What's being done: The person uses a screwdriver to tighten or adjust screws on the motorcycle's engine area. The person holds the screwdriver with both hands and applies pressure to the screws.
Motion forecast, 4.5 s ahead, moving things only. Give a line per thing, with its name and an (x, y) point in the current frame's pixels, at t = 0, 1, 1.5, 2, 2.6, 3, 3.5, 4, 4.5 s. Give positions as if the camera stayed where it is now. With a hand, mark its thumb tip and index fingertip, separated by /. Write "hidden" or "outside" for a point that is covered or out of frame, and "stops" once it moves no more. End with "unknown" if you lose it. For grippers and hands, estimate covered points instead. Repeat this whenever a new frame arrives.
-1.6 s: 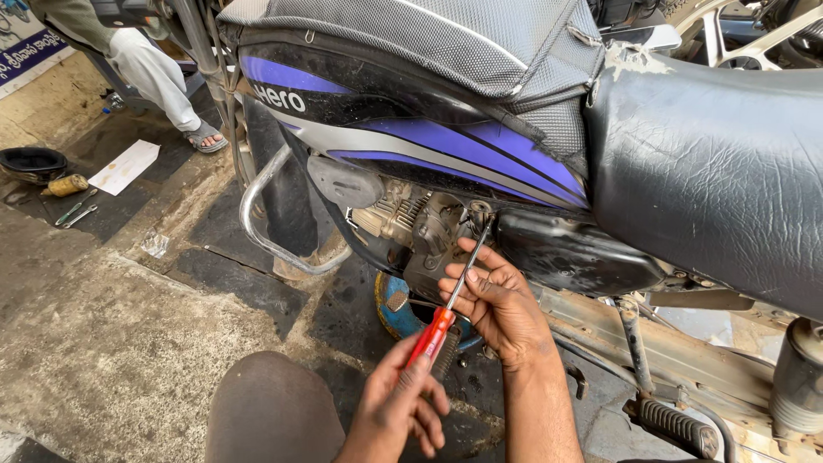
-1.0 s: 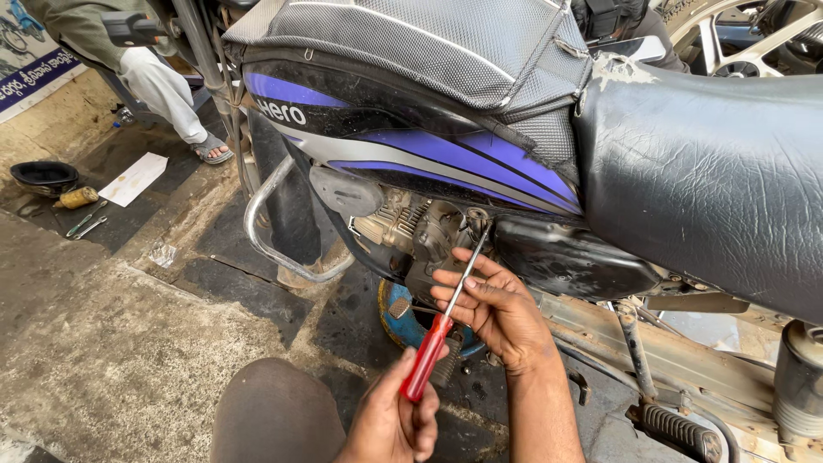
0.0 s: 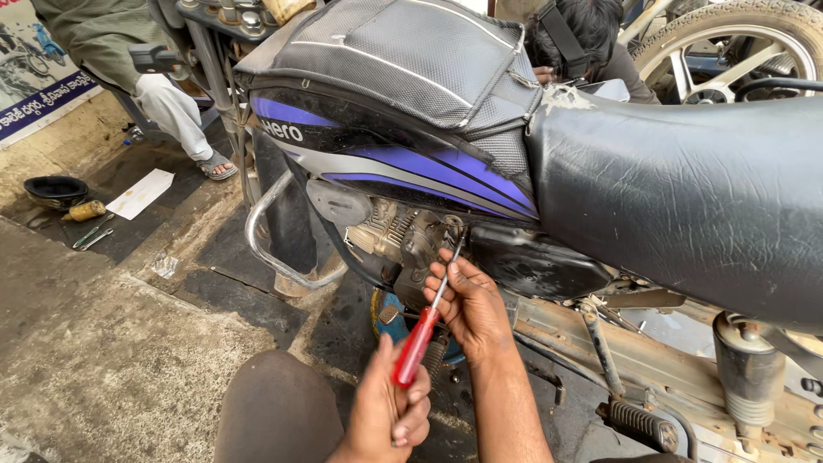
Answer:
left hand: (427, 359)/(421, 330) (433, 348)/(427, 306) (438, 340)/(437, 303) (434, 342)/(429, 314) (430, 348)/(412, 306) (425, 336)/(423, 312) (414, 340)/(409, 315) (433, 351)/(415, 310) (416, 356)/(407, 324)
right hand: (454, 265)/(443, 251) outside unknown

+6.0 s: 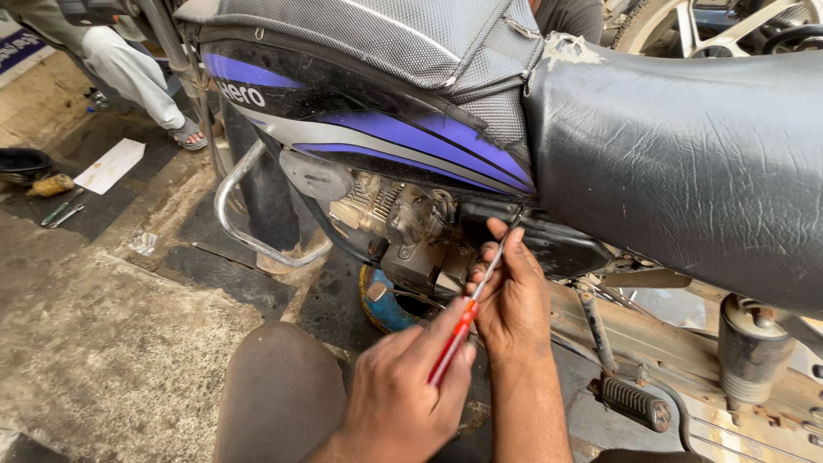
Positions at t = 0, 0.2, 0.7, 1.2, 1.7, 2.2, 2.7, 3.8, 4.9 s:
red-handled screwdriver: (476, 297) (473, 307) (464, 306) (459, 302) (460, 293) (473, 302) (479, 306) (506, 310) (457, 321)
grey cloth rag: hidden hidden hidden hidden hidden hidden hidden outside (579, 462)
left hand: (462, 351)/(450, 298) (444, 365)/(463, 326) (442, 359)/(468, 336) (447, 350)/(464, 319) (421, 328)/(394, 280) (467, 362)/(457, 304) (444, 331)/(454, 323) (480, 304)/(500, 275) (455, 290)/(490, 303)
right hand: (520, 233)/(490, 226) (520, 235)/(493, 227) (510, 235)/(486, 224) (502, 237)/(485, 223) (480, 291)/(439, 288) (474, 278)/(454, 319) (497, 272)/(475, 309) (527, 295)/(511, 321) (533, 427)/(542, 410)

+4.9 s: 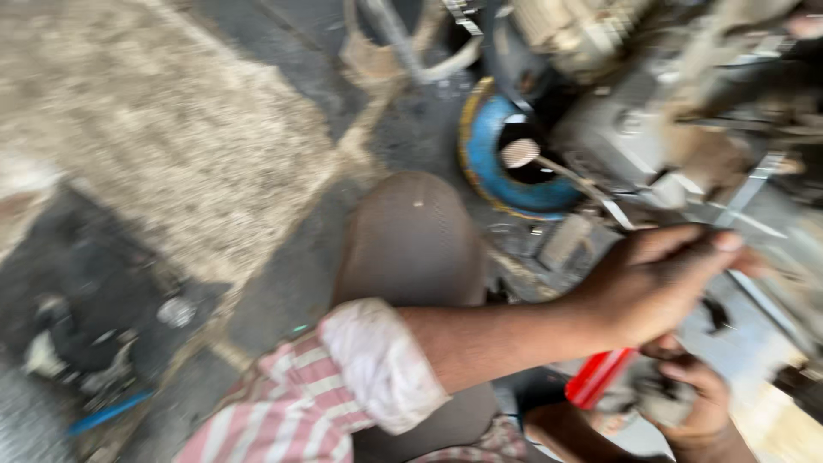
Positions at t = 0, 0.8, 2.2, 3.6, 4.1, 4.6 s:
red-handled screwdriver: (682, 277) outside outside (725, 356) stops
grey cloth rag: (653, 392) outside outside (632, 386) (601, 391) (617, 391)
left hand: (725, 241)/(753, 270) outside outside (801, 270)/(810, 243) (799, 267)/(812, 246) (796, 261)/(808, 248)
right hand: (625, 351)/(637, 335) outside outside (681, 375)/(755, 358) (719, 384)/(680, 356) (697, 381)/(691, 366)

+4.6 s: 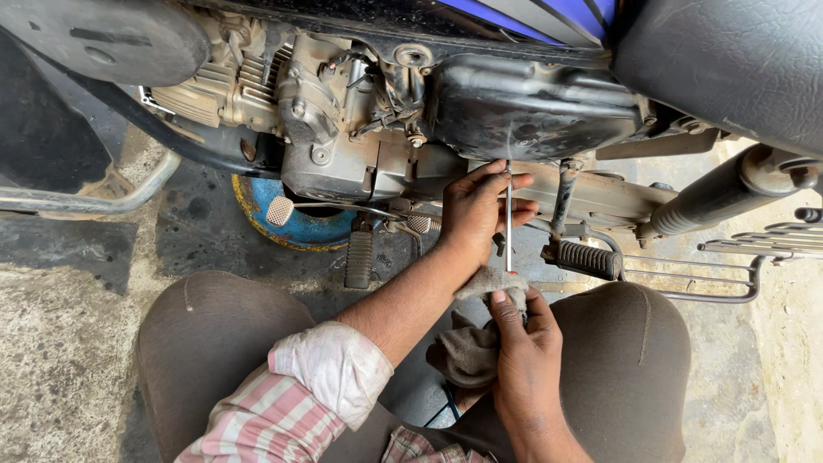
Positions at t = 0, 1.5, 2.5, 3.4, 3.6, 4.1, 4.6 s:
red-handled screwdriver: (508, 264) (525, 256) (457, 244) (471, 236) (472, 237) (463, 231) (448, 238)
grey cloth rag: (476, 334) (528, 326) (432, 321) (446, 314) (442, 317) (435, 325) (430, 327)
left hand: (504, 174)/(508, 161) (546, 296)/(540, 297) (472, 189)/(453, 145) (475, 181)/(463, 142) (473, 178)/(464, 143) (475, 188)/(459, 146) (467, 181)/(453, 143)
right hand: (501, 293)/(497, 283) (549, 264)/(523, 265) (472, 278)/(461, 272) (470, 271)/(467, 247) (471, 270)/(463, 249) (474, 263)/(459, 270) (473, 257)/(444, 269)

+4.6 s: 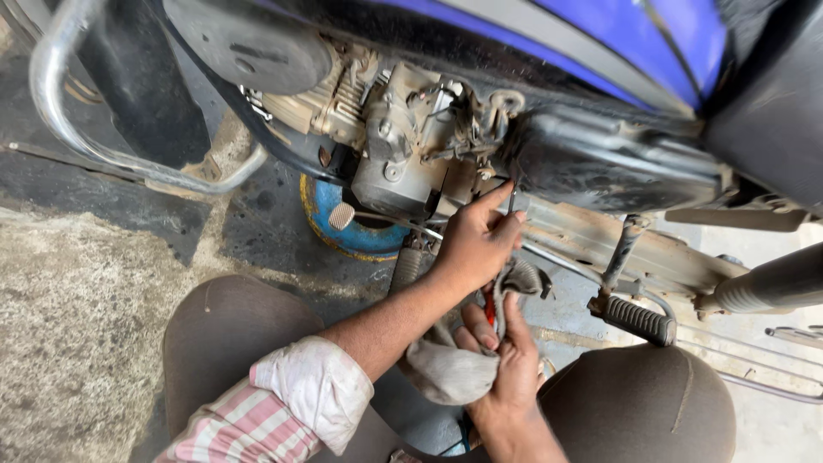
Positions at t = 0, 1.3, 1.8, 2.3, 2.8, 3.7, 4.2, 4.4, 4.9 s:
red-handled screwdriver: (495, 270) (503, 253) (508, 245) (514, 227) (504, 235) (601, 247) (604, 249) (598, 249) (625, 249)
grey cloth rag: (463, 354) (467, 315) (500, 245) (515, 244) (482, 251) (605, 279) (603, 278) (599, 276) (626, 272)
left hand: (524, 218)/(515, 179) (525, 151)/(529, 124) (528, 149)/(533, 131) (527, 170)/(534, 142) (538, 154)/(538, 125) (618, 198)/(620, 135) (618, 203)/(625, 146) (606, 196)/(623, 142) (625, 193)/(630, 141)
right hand: (517, 293)/(486, 299) (446, 350)/(500, 275) (487, 407)/(501, 378) (470, 396)/(489, 370) (410, 363)/(437, 342) (552, 421)/(560, 386) (565, 415)/(567, 392) (537, 414)/(560, 402) (596, 429)/(616, 411)

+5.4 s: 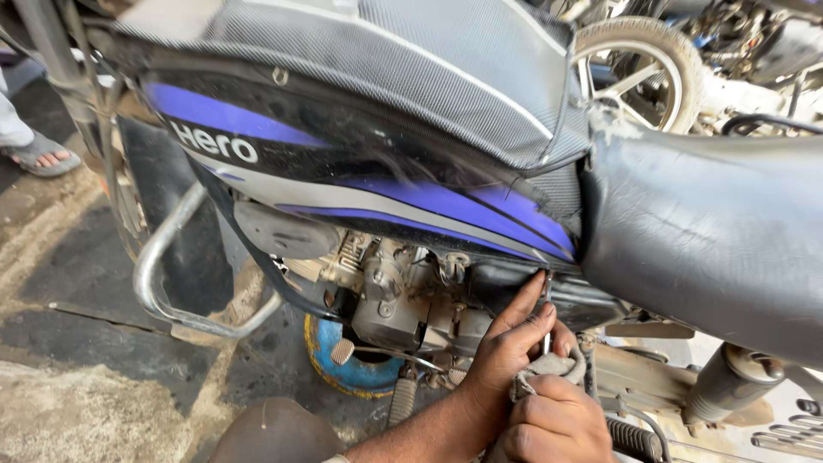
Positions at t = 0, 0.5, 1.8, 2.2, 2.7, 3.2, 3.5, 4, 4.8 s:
red-handled screwdriver: (544, 360) (554, 409) outside (684, 449) (572, 318) (492, 316) (573, 303) (477, 300) (542, 348)
grey cloth rag: (549, 373) (566, 441) (450, 293) (507, 342) outside outside (444, 433) outside outside
left hand: (547, 307)/(552, 276) (554, 375)/(579, 352) (447, 291)/(428, 282) (552, 364)/(574, 346) outside outside outside outside outside
right hand: (507, 457)/(513, 440) (529, 453)/(550, 452) (680, 459)/(639, 434) (637, 446)/(607, 431) (547, 327)/(534, 322) (495, 328)/(487, 321) (554, 313)/(540, 311) (473, 310)/(479, 309) (525, 343)/(507, 320)

